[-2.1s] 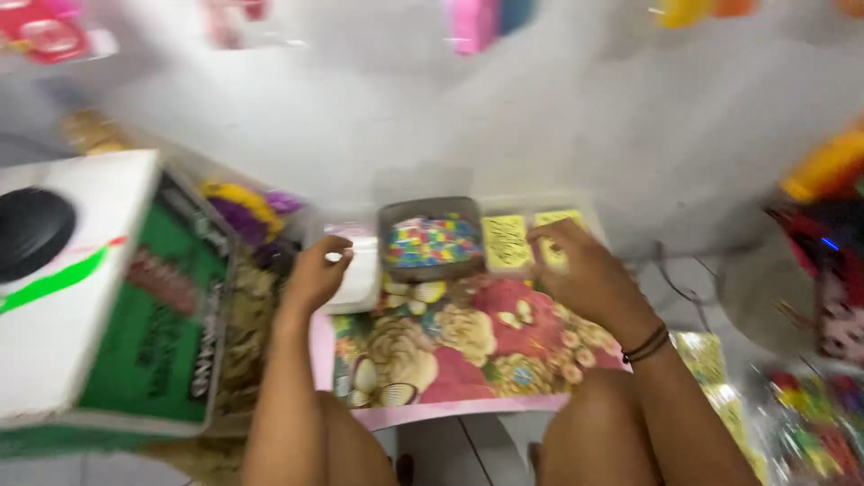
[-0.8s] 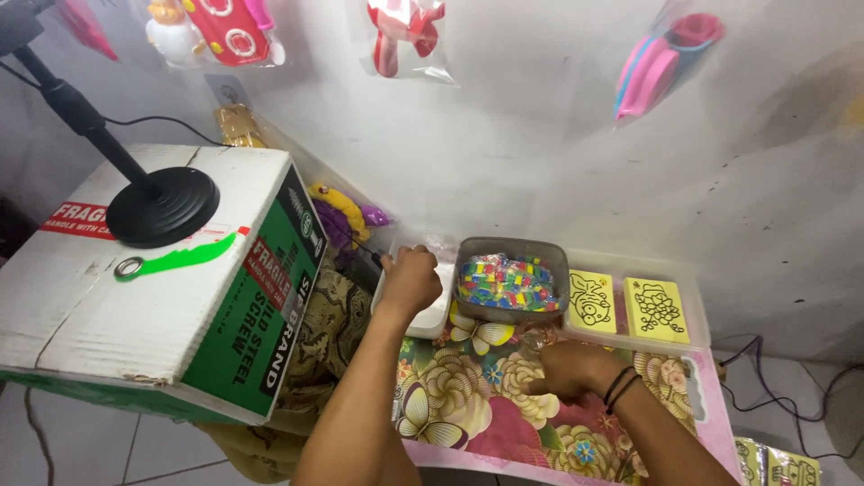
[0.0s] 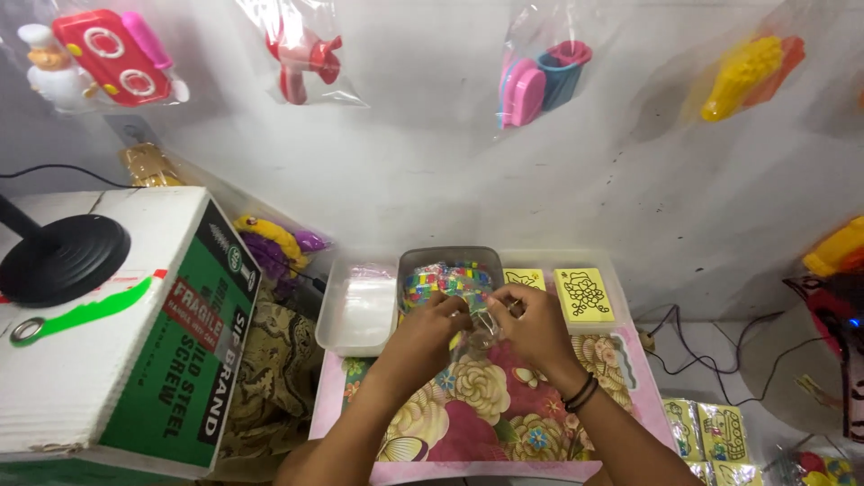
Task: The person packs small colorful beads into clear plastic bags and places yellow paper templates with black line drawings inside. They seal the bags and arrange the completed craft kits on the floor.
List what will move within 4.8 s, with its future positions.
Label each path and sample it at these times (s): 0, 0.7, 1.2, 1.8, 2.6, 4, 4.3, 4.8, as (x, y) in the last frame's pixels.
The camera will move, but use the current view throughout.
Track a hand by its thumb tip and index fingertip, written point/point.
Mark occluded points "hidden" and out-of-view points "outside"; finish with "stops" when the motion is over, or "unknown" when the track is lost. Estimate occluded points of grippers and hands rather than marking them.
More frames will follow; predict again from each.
clear plastic bag: (473, 321) (463, 291) (450, 288) (456, 288) (461, 290) (460, 291) (452, 280) (451, 281)
left hand: (442, 339)/(471, 331) (433, 286)/(439, 274) (443, 297)/(449, 283) (441, 296)/(439, 299) (436, 298)/(438, 303) (437, 290)/(437, 294) (426, 282)/(428, 293) (419, 278)/(426, 286)
right hand: (494, 307)/(490, 308) (513, 286)/(508, 288) (517, 277)/(509, 280) (516, 285)/(514, 284) (510, 284)/(498, 286) (529, 266)/(489, 264) (558, 247)/(519, 240) (569, 298)/(582, 286)

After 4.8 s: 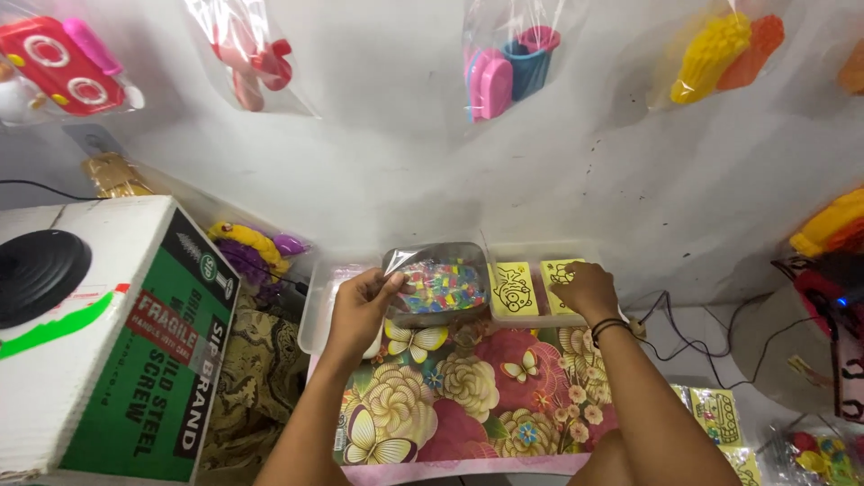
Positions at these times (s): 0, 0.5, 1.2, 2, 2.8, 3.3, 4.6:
yellow card with flower drawing: (563, 283) (563, 283) (567, 281) (514, 240) (516, 234) (498, 239) (467, 263)
left hand: (399, 276)/(406, 283) (396, 276)/(403, 281) (395, 274)/(403, 278) (392, 273)/(399, 279) (413, 286)/(419, 281) (418, 292)/(423, 278) (430, 298)/(423, 278)
right hand: (555, 287)/(569, 273) (552, 296)/(561, 290) (571, 277)/(574, 280) (541, 253)/(546, 226) (537, 254)/(555, 221) (538, 255)/(542, 236) (515, 259)/(510, 256)

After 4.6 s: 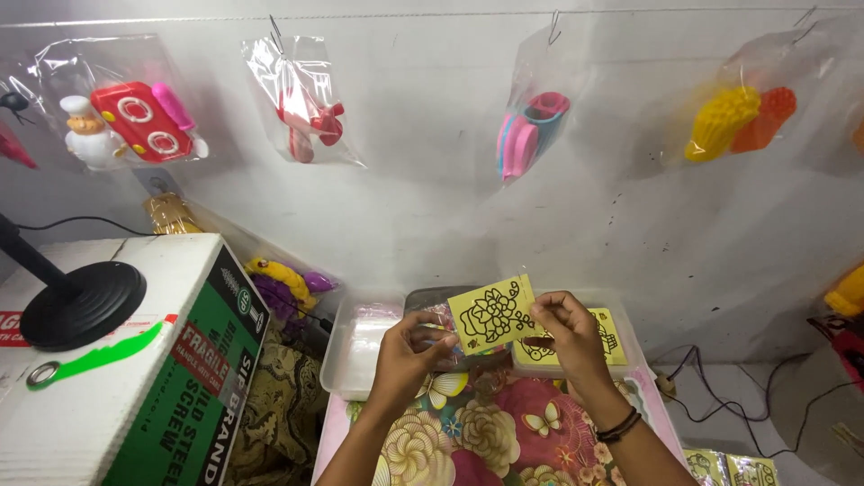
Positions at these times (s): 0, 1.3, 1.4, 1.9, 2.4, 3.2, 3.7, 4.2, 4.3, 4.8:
clear plastic bag: (466, 324) (463, 330) (462, 334) (470, 338) (473, 335) (464, 337) (428, 311) (441, 320) stops
yellow card with flower drawing: (493, 315) (459, 330) (458, 334) (467, 338) (470, 335) (457, 337) (414, 316) (428, 323) stops
left hand: (452, 345)/(446, 325) (443, 350)/(441, 315) (441, 355)/(442, 316) (450, 359)/(452, 323) (445, 346)/(453, 319) (435, 342)/(439, 327) (394, 324)/(392, 304) (404, 330)/(407, 307) stops
right hand: (537, 311)/(532, 307) (510, 337)/(501, 323) (510, 340)/(501, 323) (504, 339)/(502, 326) (509, 336)/(505, 323) (508, 334)/(500, 332) (509, 387)/(494, 380) (499, 407)/(492, 400) (498, 399)/(497, 398) (501, 373)/(501, 380)

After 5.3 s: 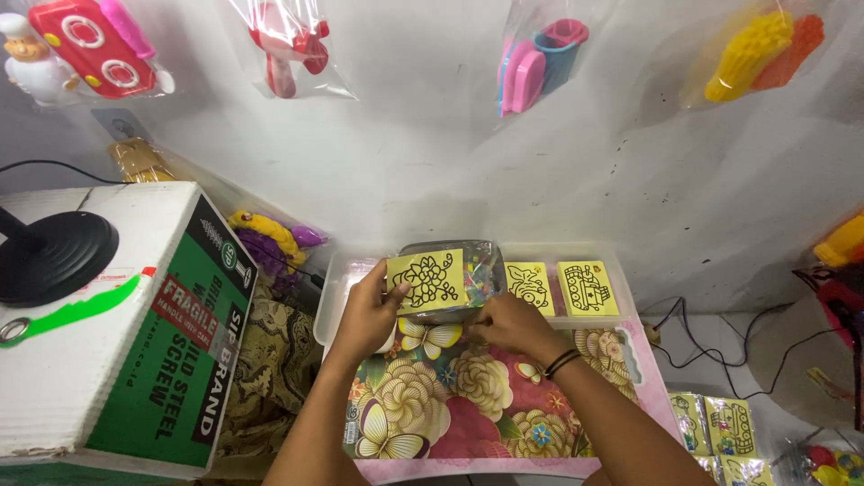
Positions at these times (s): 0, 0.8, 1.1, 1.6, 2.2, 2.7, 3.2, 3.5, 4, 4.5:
right hand: (482, 332)/(483, 336) (494, 336)/(498, 337) (518, 323)/(514, 323) (528, 348)/(530, 346) (531, 364)/(532, 361) (537, 371)/(541, 376) (532, 364)/(495, 353) (537, 363)/(523, 359) (531, 365)/(528, 363) (526, 353)/(506, 358)

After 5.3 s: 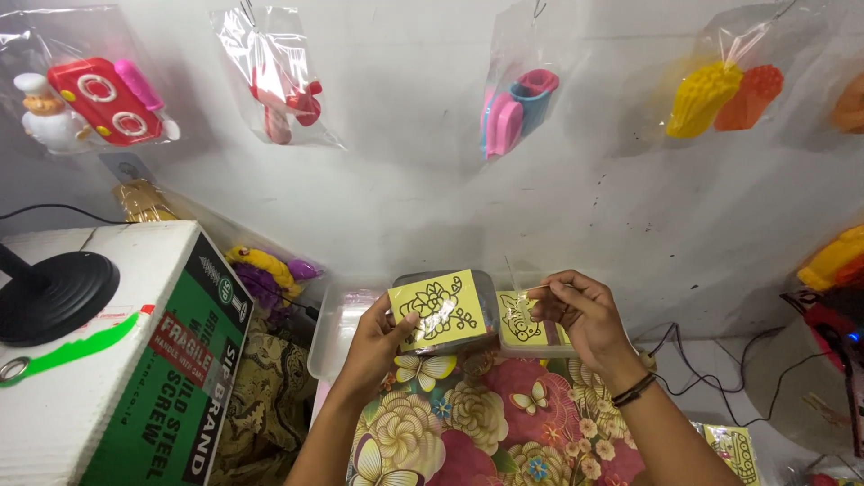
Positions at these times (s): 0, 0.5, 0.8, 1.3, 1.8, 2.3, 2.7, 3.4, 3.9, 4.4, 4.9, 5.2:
clear plastic bag: (448, 308) (453, 319) (466, 329) (459, 325) (449, 322) (451, 327) (458, 331) (471, 338) (464, 336) (453, 328) stops
yellow card with flower drawing: (437, 311) (443, 321) (459, 329) (447, 327) (435, 324) (438, 329) (446, 333) (462, 338) (451, 336) (439, 329) stops
thin wooden stick: (512, 274) (500, 300) (491, 311) hidden hidden hidden hidden hidden hidden hidden hidden hidden
left hand: (413, 317)/(418, 301) (418, 324)/(426, 305) (435, 324)/(444, 311) (437, 336)/(433, 319) (426, 330)/(422, 314) (428, 332)/(425, 320) (434, 335)/(433, 323) (462, 348)/(450, 325) (452, 345)/(444, 327) (440, 338)/(433, 323) stops
right hand: (557, 287)/(547, 284) (513, 306)/(508, 305) (490, 324)/(481, 316) (522, 295)/(510, 292) (516, 314)/(509, 316) (518, 316)/(507, 306) (503, 320)/(502, 315) (482, 344)/(481, 336) (485, 339)/(482, 328) (487, 323)/(494, 328) (488, 324)/(489, 317) (486, 322)/(489, 323)

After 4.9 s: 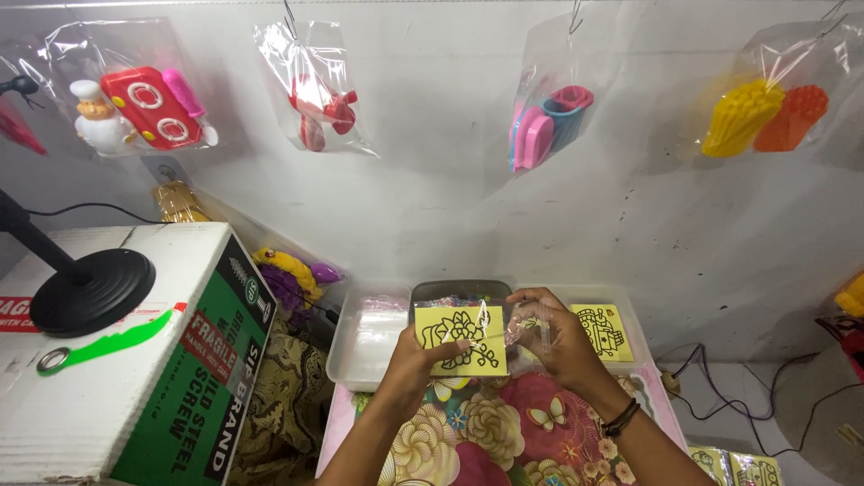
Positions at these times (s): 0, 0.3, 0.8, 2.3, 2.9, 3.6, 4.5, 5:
left hand: (463, 351)/(458, 333) (468, 348)/(459, 332) (463, 343)/(458, 334) (466, 343)/(452, 326) (468, 349)/(461, 335) (459, 340)/(449, 324) (463, 344)/(454, 331) (441, 317)/(445, 323)
right hand: (511, 336)/(512, 330) (508, 335)/(511, 336) (504, 333)/(502, 330) (508, 338)/(494, 328) (495, 350)/(484, 349) (536, 310)/(529, 327) (524, 371)/(477, 341) (521, 376)/(472, 345)

